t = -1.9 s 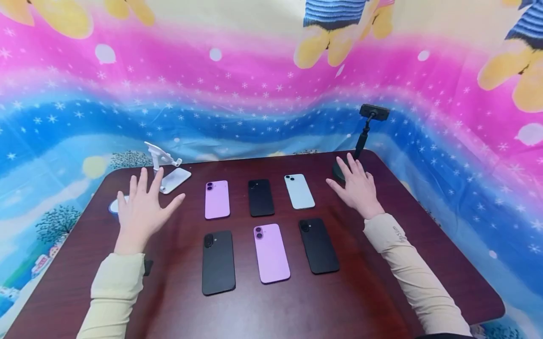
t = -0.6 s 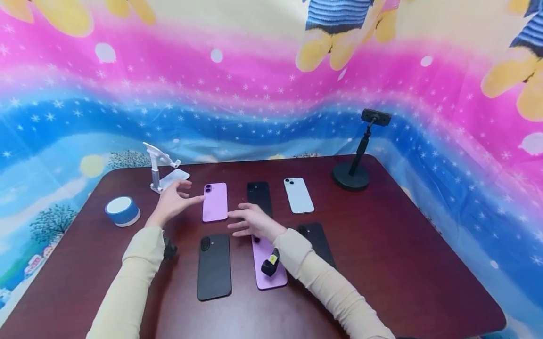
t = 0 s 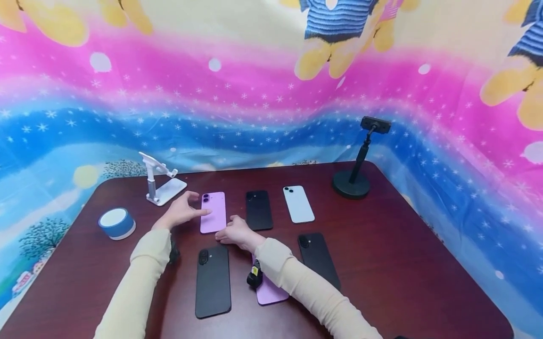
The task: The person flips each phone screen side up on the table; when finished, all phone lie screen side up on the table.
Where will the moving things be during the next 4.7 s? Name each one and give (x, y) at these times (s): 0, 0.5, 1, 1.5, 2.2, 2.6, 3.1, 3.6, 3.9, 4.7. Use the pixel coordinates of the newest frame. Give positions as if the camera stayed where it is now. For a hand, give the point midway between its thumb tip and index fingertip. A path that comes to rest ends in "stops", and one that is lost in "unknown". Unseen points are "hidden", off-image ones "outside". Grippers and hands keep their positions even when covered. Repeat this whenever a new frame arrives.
left hand: (200, 203) (204, 199) (203, 198) (203, 195) (196, 191) (196, 185) (197, 188) (198, 187) (199, 186) (196, 191)
right hand: (219, 227) (217, 226) (214, 229) (215, 229) (210, 226) (208, 225) (206, 229) (206, 225) (206, 223) (211, 220)

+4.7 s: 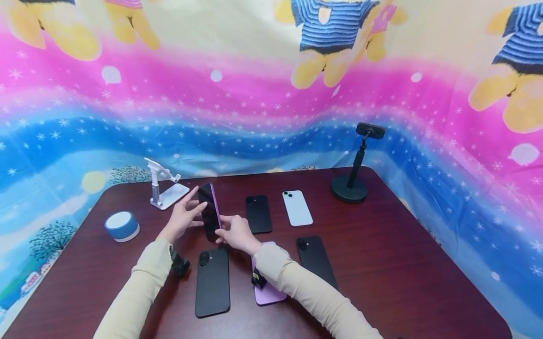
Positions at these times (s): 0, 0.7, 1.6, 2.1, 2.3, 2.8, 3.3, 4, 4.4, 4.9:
left hand: (198, 194) (195, 201) (198, 202) (199, 205) stops

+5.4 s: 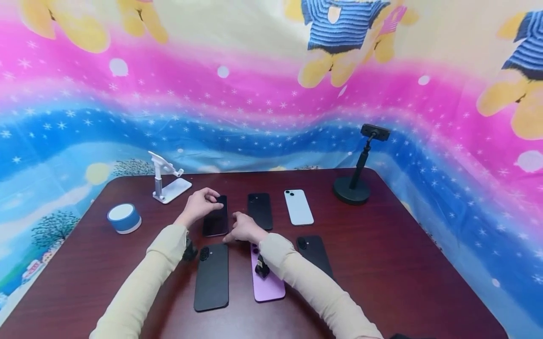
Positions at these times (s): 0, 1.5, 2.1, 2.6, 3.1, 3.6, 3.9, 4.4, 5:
left hand: (216, 200) (252, 199) (253, 199) (252, 198) (247, 196) (248, 196) (247, 195) (249, 190) (250, 189)
right hand: (224, 227) (264, 221) (263, 219) (261, 219) (257, 219) stops

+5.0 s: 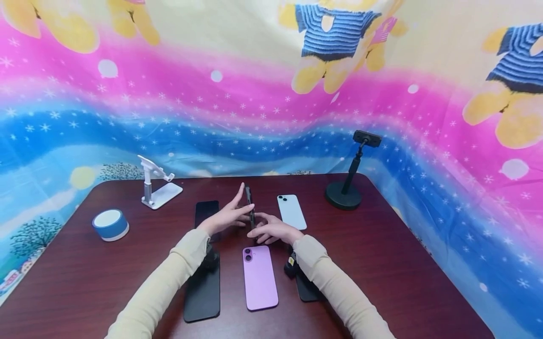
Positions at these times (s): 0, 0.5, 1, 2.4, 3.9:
left hand: (243, 193) (238, 198) (238, 202) (232, 208) (234, 218)
right hand: (247, 223) (243, 218) (243, 212) (254, 218) (252, 228)

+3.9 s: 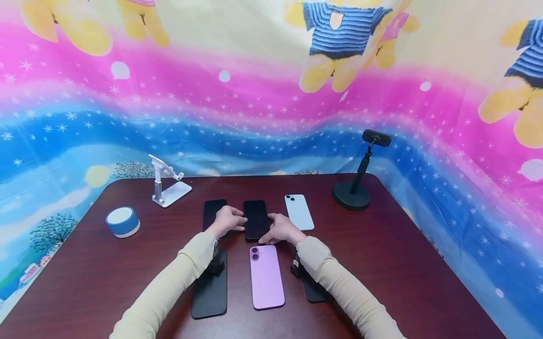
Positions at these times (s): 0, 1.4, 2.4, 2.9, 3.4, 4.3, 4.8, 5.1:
left hand: (241, 216) (242, 217) (241, 216) (242, 216) (259, 209) (282, 207) (283, 200) (286, 199)
right hand: (259, 227) (259, 225) (258, 225) (260, 227) (272, 225) (305, 223) stops

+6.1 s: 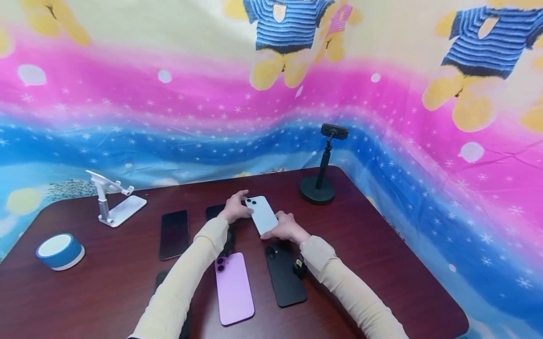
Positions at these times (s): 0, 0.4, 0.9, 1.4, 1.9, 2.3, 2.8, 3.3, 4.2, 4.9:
left hand: (247, 201) (241, 197) (241, 202) (239, 202) (241, 198) (242, 197) (245, 197) (245, 195) (241, 202) (245, 211)

